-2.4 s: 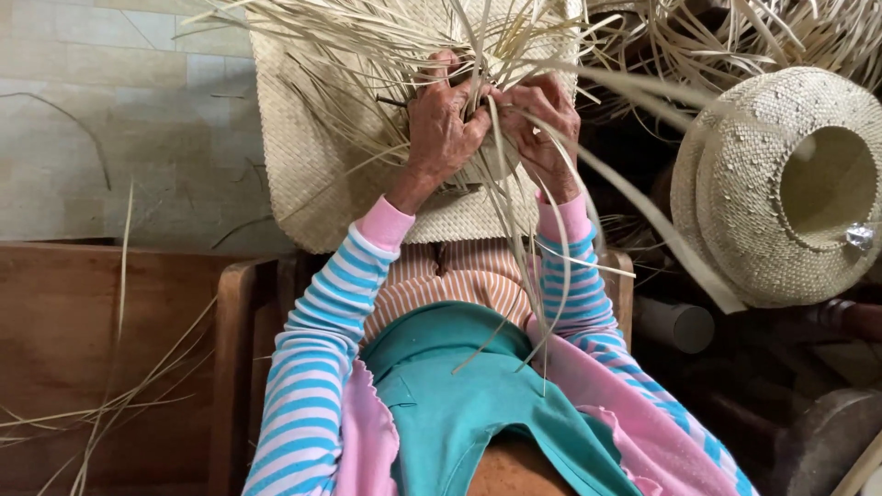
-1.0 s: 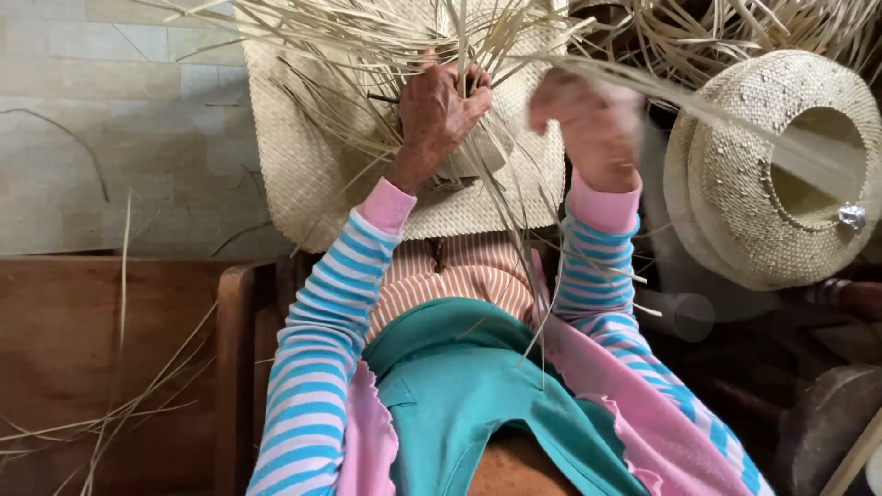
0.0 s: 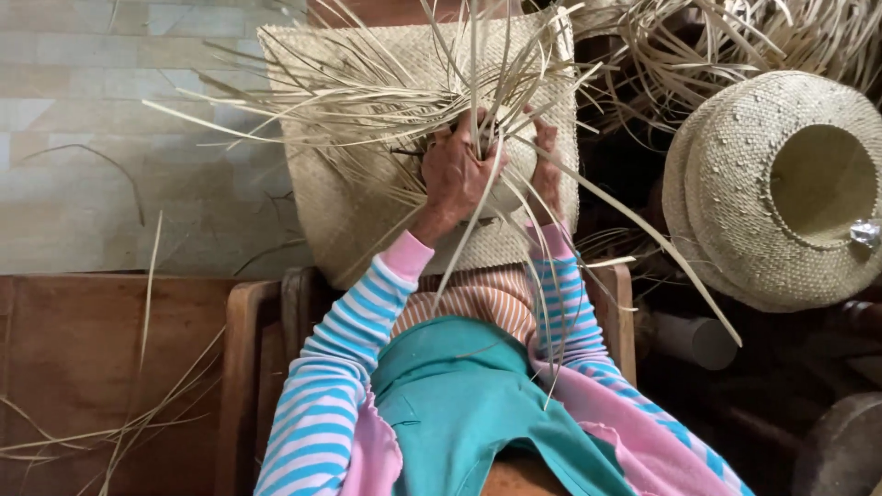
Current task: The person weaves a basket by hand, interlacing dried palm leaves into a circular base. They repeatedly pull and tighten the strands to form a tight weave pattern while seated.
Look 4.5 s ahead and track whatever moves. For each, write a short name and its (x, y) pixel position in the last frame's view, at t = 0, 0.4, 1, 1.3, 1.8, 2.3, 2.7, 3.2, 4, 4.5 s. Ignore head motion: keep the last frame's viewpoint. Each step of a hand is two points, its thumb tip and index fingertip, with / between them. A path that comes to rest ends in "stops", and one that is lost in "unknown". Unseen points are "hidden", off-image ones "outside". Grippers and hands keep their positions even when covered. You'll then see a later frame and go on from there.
partly woven palm-leaf basket with loose strands: (489, 163) (487, 158) (477, 154) (477, 161) (472, 160) (462, 167) (464, 166) (461, 163) (463, 165) (470, 164)
left hand: (501, 147)/(483, 119) (504, 141)/(489, 110) (503, 138)/(482, 113) (467, 155)/(448, 152) (465, 167)/(462, 161) (465, 170)/(460, 164) (463, 171)/(462, 166) (462, 167)/(457, 155) (466, 166)/(466, 157) (472, 158)/(461, 143)
right hand: (552, 127)/(530, 105) (510, 122)/(517, 131) (451, 232)/(443, 219) (542, 147)/(531, 146) (492, 160)/(498, 136) (451, 167)/(455, 155) (463, 169)/(466, 152) (474, 177)/(465, 179) (461, 150)/(464, 141) (473, 160)/(473, 161)

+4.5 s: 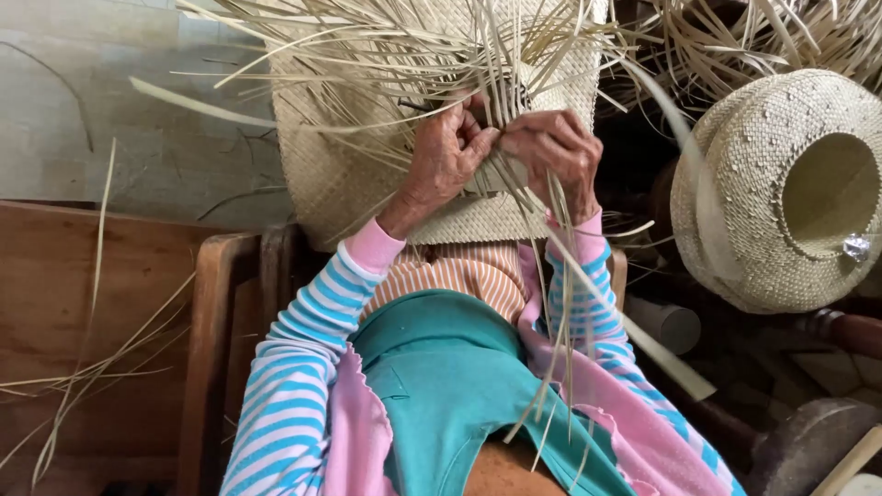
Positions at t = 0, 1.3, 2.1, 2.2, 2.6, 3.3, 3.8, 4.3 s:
partly woven palm-leaf basket with loose strands: (496, 138) (504, 141) (510, 138) stops
left hand: (496, 131)/(486, 111) (500, 123)/(505, 119) (517, 109)/(512, 105) (515, 110)/(505, 87) (516, 117)/(515, 90) (524, 104)/(519, 106) (525, 110)/(528, 114) (518, 92)/(504, 81)
right hand: (506, 136)/(503, 137) (518, 128)/(521, 131) (531, 131)/(535, 119) (535, 121)/(537, 109) (533, 99)/(543, 87) (547, 105)/(550, 107) (529, 115)/(545, 112) (722, 184)/(734, 167)

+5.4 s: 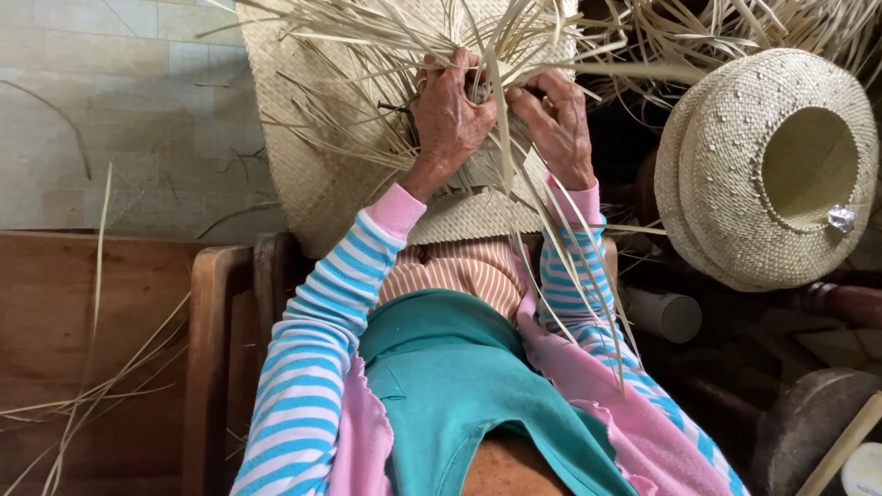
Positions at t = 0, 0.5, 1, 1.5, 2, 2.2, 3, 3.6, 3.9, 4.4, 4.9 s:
partly woven palm-leaf basket with loose strands: (488, 130) (478, 134) (478, 135) (474, 138) (456, 135) (450, 135) (463, 136) (475, 132) stops
left hand: (492, 98)/(475, 74) (500, 112)/(476, 84) (471, 126)/(458, 119) (459, 131)/(460, 124) (454, 128)/(458, 120) (453, 133)/(458, 124) (468, 133)/(455, 109) (462, 122)/(463, 111) (466, 122)/(462, 111) (467, 134)/(472, 101) (472, 113)/(468, 103)
right hand: (515, 92)/(516, 103) (459, 198)/(451, 189) (523, 112)/(509, 93) (496, 138)/(497, 111) (457, 126)/(458, 116) (445, 133)/(451, 124) (465, 112)/(469, 110) (476, 147)/(475, 135) (478, 146)/(477, 138) (477, 104)/(483, 105) (479, 122)/(480, 119)

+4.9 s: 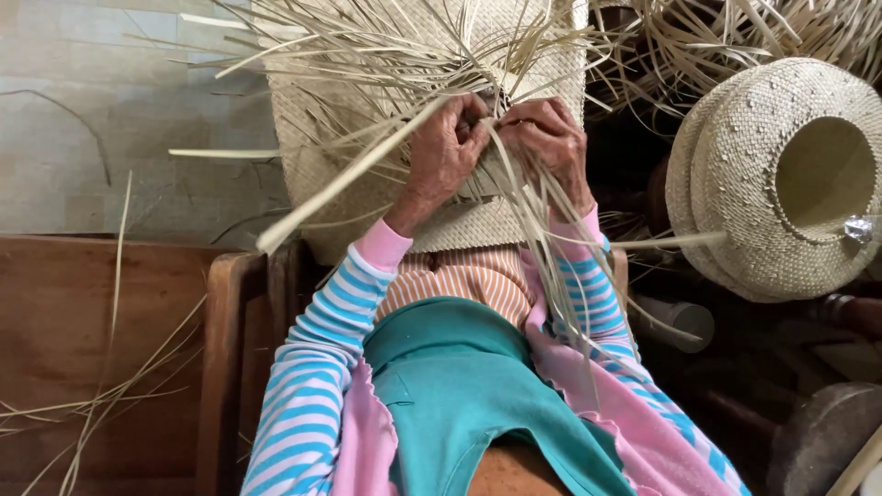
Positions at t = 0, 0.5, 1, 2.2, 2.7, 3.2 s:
left hand: (488, 120)/(485, 110) (490, 123)/(499, 115) (479, 123)/(476, 90) (500, 114)/(502, 104) (498, 120)/(490, 94) (499, 118)/(498, 103)
right hand: (497, 130)/(497, 127) (501, 115)/(505, 112) (512, 96)/(513, 102) (508, 102)/(514, 89) (502, 105)/(504, 95) (504, 109)/(509, 105)

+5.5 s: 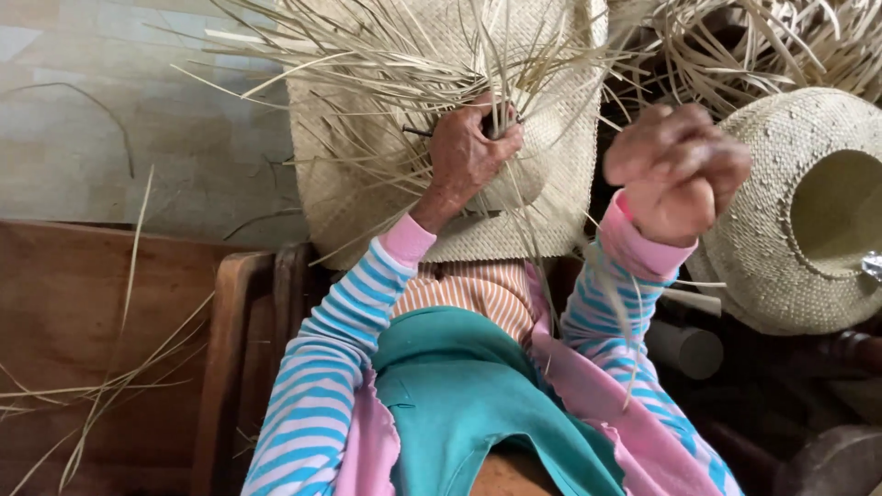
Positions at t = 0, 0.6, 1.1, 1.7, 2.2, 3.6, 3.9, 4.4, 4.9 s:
left hand: (515, 128)/(512, 120) (515, 132)/(501, 128) (523, 128)/(497, 123) (515, 138)/(496, 88) (496, 146)/(486, 131) (492, 142)/(487, 126) (497, 145)/(491, 123) (483, 139)/(488, 126) (503, 134)/(501, 120)
right hand: (681, 153)/(703, 154) (524, 188)/(517, 194) (535, 101)/(540, 108) (533, 180)/(543, 196) (535, 145)/(538, 120) (496, 160)/(501, 159) (493, 128)/(503, 128) (501, 153)/(498, 149) (521, 118)/(522, 126)

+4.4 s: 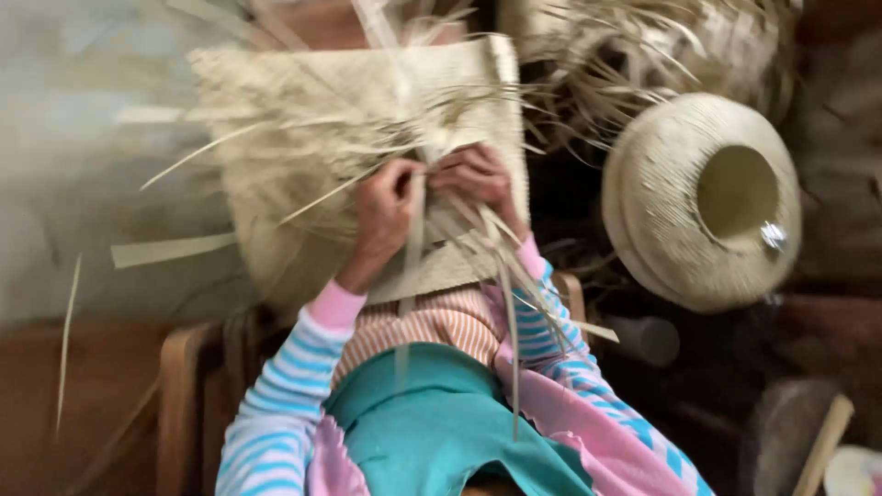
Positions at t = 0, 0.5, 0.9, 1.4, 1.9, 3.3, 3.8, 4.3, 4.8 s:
left hand: (416, 180)/(420, 167) (435, 173)/(431, 161) (437, 167)/(429, 159) (436, 168)/(433, 152) (444, 163)/(434, 150) (441, 159)/(435, 150) (446, 149)/(435, 141) (445, 154)/(419, 138) (447, 153)/(418, 146)
right hand: (431, 194)/(428, 190) (445, 160)/(448, 166) (446, 181)/(451, 183) (446, 156)/(451, 160) (446, 143)/(455, 147) (461, 133)/(453, 129) (492, 188)/(466, 181) (452, 133)/(460, 146) (488, 154)/(486, 164)

